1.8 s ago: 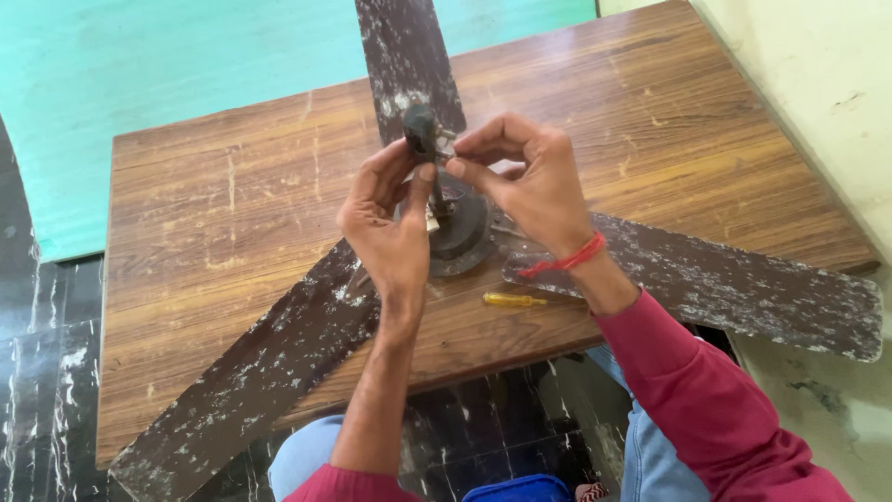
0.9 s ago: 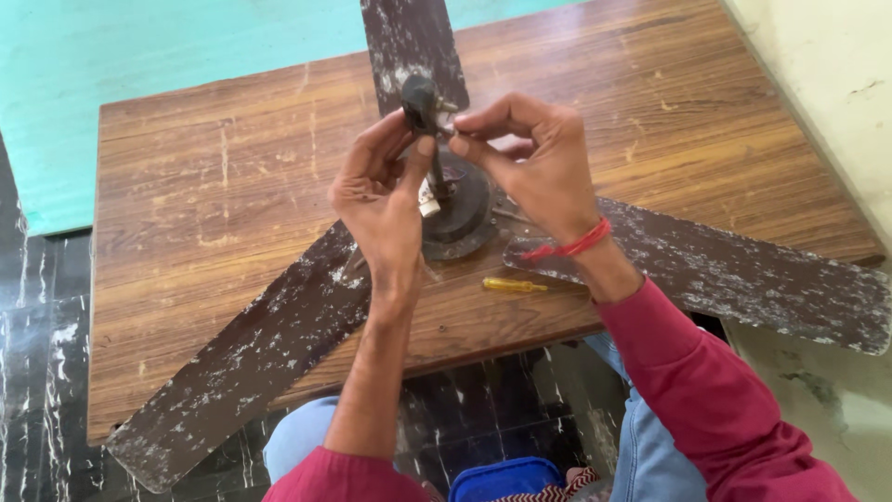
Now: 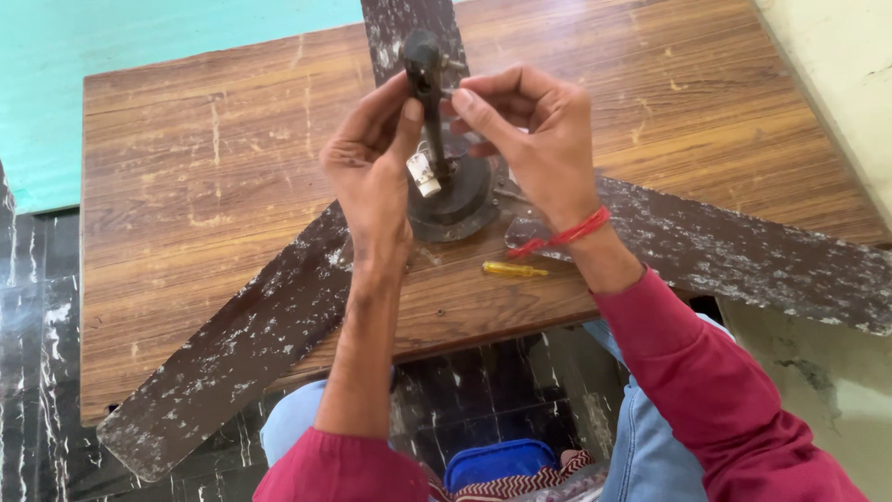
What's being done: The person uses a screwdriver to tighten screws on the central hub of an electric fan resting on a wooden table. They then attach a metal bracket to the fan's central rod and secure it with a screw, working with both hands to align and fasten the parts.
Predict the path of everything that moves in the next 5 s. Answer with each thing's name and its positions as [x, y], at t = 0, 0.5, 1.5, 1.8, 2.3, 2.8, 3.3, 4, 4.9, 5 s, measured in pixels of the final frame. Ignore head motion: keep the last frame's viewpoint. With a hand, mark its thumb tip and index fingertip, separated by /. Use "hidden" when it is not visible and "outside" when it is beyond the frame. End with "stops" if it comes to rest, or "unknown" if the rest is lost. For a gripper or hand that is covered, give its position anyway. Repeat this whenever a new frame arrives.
brown three-blade ceiling fan with rod: [450, 191] [451, 186] [438, 186] [439, 189] [441, 184] [439, 186] [437, 191] [428, 189] [442, 184] [437, 183]
small metal bolt: [447, 95] [482, 73] [485, 72] [484, 78] [489, 76] [490, 85] hidden hidden [491, 77] [484, 73]
left hand: [415, 113]/[402, 82] [447, 86]/[441, 49] [450, 77]/[450, 45] [443, 81]/[445, 51] [455, 86]/[445, 59] [459, 87]/[453, 56] [459, 87]/[447, 59] [449, 285]/[453, 287] [404, 93]/[401, 75] [391, 63]/[389, 46]
right hand: [468, 100]/[466, 87] [501, 77]/[500, 63] [498, 88]/[502, 70] [489, 95]/[500, 71] [493, 90]/[496, 74] [496, 93]/[502, 81] [479, 96]/[501, 83] [477, 89]/[492, 73] [483, 87]/[502, 75] [476, 93]/[499, 79]

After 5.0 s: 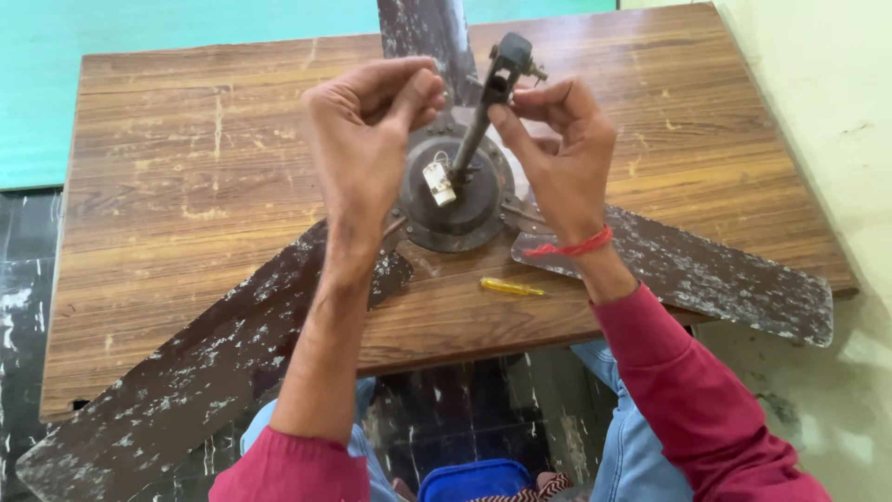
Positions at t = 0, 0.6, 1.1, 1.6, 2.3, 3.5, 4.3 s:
small metal bolt: [507, 95] [489, 100] [492, 96] [489, 100] [495, 101] [501, 108] [500, 107]
small metal nut: [439, 78] [452, 86] [458, 82] [456, 84] [464, 86] hidden hidden
left hand: [421, 76]/[420, 60] [440, 87]/[443, 68] [447, 97]/[444, 70] [443, 95]/[441, 69] [454, 100]/[452, 74] [460, 97]/[459, 83] [458, 103]/[459, 83]
right hand: [497, 112]/[521, 101] [483, 119]/[505, 109] [486, 114]/[510, 103] [490, 117]/[506, 102] [506, 106]/[515, 97] [501, 118]/[518, 107] [513, 103]/[514, 100]

